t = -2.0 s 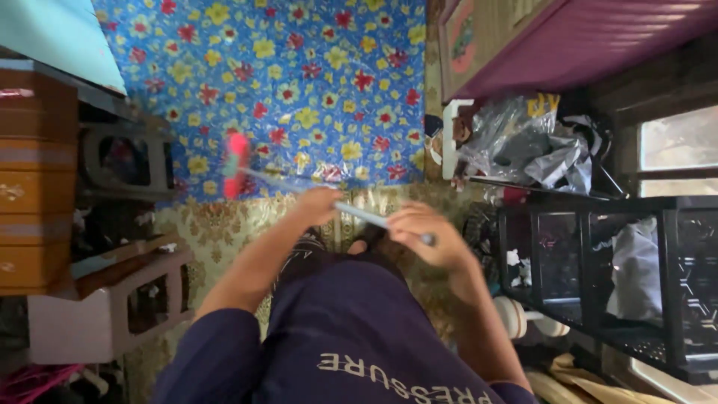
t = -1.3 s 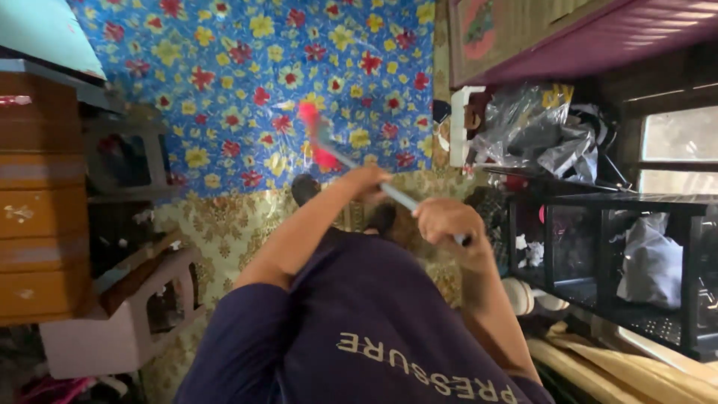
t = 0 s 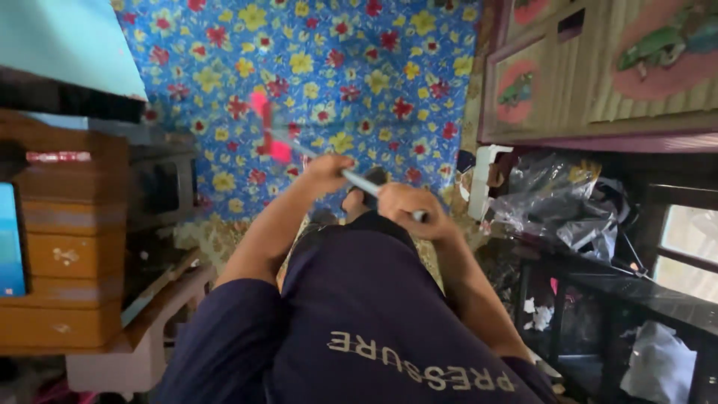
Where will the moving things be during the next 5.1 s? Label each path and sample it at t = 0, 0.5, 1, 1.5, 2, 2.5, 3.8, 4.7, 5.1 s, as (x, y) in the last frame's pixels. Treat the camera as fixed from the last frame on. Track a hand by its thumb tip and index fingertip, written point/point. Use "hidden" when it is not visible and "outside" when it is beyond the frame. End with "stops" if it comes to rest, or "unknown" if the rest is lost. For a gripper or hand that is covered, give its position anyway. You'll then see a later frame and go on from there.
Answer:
red broom with grey handle: (307, 153) (394, 126) (413, 116) (240, 54) (273, 33) (181, 25) (270, 52) (271, 55) (167, 95)
left hand: (348, 178)/(349, 172) (448, 170)/(459, 159) (449, 164)/(447, 165) (310, 106)/(312, 103) (346, 116)/(363, 104) (242, 97)/(251, 95) (259, 143)/(266, 140) (251, 104)/(258, 109) (122, 131)/(135, 134)
right hand: (393, 218)/(393, 219) (583, 189)/(576, 184) (509, 193)/(505, 189) (354, 102)/(348, 105) (227, 59)/(244, 69) (201, 128)/(205, 136) (184, 164)/(182, 178) (128, 87)/(121, 90) outside

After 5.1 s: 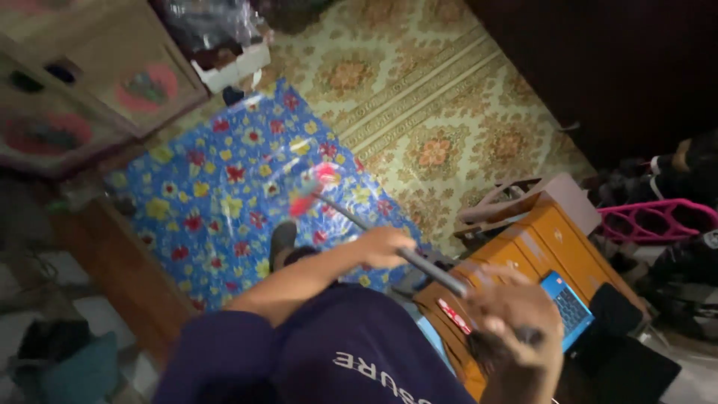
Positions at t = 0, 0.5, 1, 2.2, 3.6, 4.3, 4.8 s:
red broom with grey handle: (361, 223) (278, 183) (223, 157) (334, 254) (377, 160) (400, 116) (481, 166)
left hand: (408, 262)/(404, 256) (320, 219)/(322, 216) (270, 192)/(271, 188) (340, 306)/(348, 299) (367, 230)/(362, 220) (397, 177)/(390, 168) (461, 232)/(451, 218)
right hand: (490, 319)/(487, 317) (330, 219)/(339, 230) (285, 184)/(287, 194) (371, 402)/outside (307, 151)/(317, 158) (444, 174)/(440, 179) (471, 164)/(484, 168)

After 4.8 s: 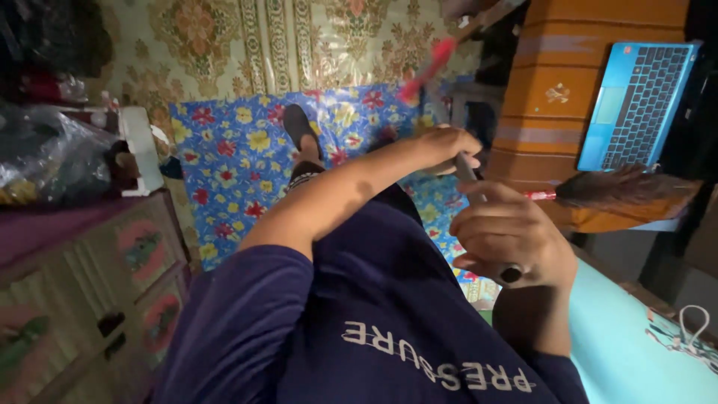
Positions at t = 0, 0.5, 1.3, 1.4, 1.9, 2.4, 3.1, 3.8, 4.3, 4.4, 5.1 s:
red broom with grey handle: (444, 121) (209, 64) outside outside outside outside outside outside outside outside outside
left hand: (478, 166)/(455, 155) (289, 94)/(284, 93) (352, 52)/(342, 48) (316, 43)/(319, 32) outside outside outside outside outside outside outside
right hand: (453, 264)/(470, 250) (294, 123)/(304, 132) (309, 21)/(334, 42) (318, 15)/(329, 26) outside outside outside outside unknown

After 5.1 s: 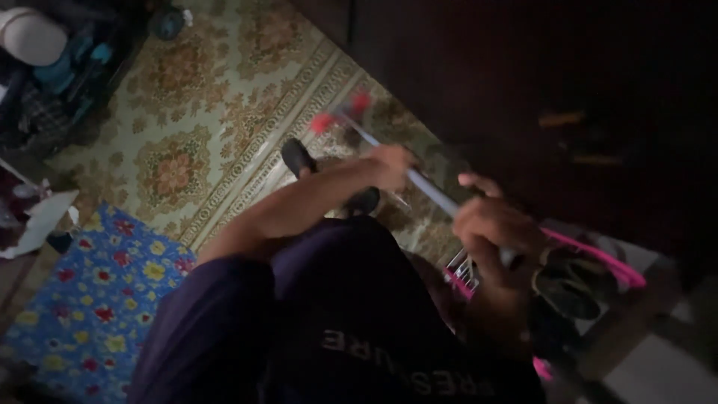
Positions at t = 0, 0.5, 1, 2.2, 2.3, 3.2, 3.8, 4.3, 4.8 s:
red broom with grey handle: (375, 143) (280, 80) (150, 38) outside outside (344, 176) (378, 175) (112, 57) (248, 160)
left hand: (405, 181)/(413, 170) (348, 121)/(347, 121) (240, 63)/(241, 62) outside outside (286, 130)/(306, 132) (338, 135)/(342, 139) outside/(156, 4) (254, 125)/(251, 130)
right hand: (466, 232)/(467, 241) (317, 116)/(325, 118) (175, 39)/(199, 33) outside outside (259, 81)/(240, 54) (263, 99)/(267, 80) outside (128, 71)/(142, 58)

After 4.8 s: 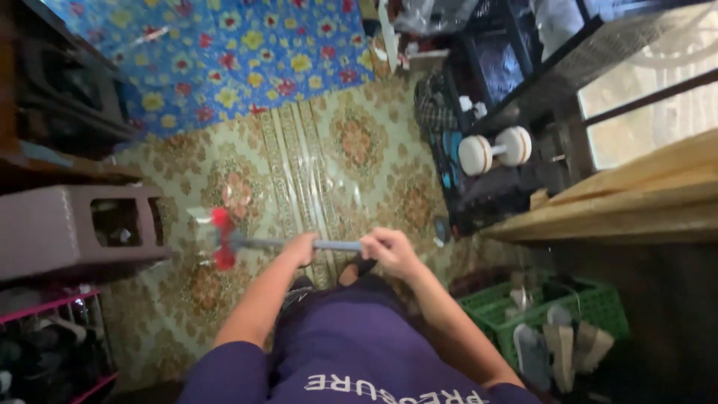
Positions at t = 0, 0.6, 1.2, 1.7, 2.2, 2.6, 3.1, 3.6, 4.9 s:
red broom with grey handle: (280, 244) (393, 203) (268, 179) (189, 146) (231, 123) (227, 118) (339, 51) (278, 69) (177, 16)
left hand: (318, 251)/(317, 245) (446, 223)/(445, 221) (330, 198)/(326, 196) (273, 159)/(274, 156) (309, 142)/(305, 145) (285, 146)/(286, 143) (374, 104)/(368, 104) (326, 102)/(329, 99) (252, 73)/(246, 71)
right hand: (366, 239)/(369, 251) (610, 274)/(565, 253) (333, 216)/(347, 218) (266, 141)/(278, 145) (285, 85)/(307, 125) (323, 70)/(337, 101) (349, 56)/(370, 63) (361, 27)/(372, 52) outside

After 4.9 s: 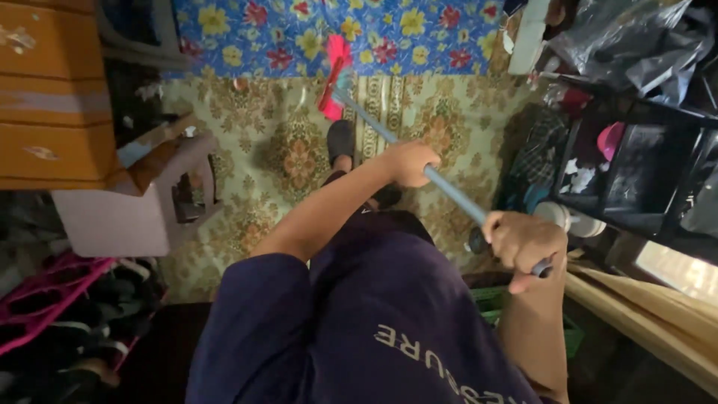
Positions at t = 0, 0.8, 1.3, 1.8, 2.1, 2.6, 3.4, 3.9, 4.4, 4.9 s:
red broom with grey handle: (388, 136) (405, 233) (415, 303) (325, 175) (293, 132) (286, 113) (308, 102) outside outside outside
left hand: (424, 176)/(419, 173) (422, 258)/(422, 246) (385, 289)/(389, 288) (320, 178)/(326, 172) (287, 147)/(290, 140) (301, 140)/(301, 132) (333, 176)/(339, 174) outside outside (266, 59)/(265, 61)
right hand: (515, 297)/(527, 276) outside/(466, 395) outside (293, 307)/(315, 300) (185, 256)/(235, 250) (187, 243)/(228, 239) (282, 269)/(297, 278) outside outside/(175, 4) outside/(106, 7)

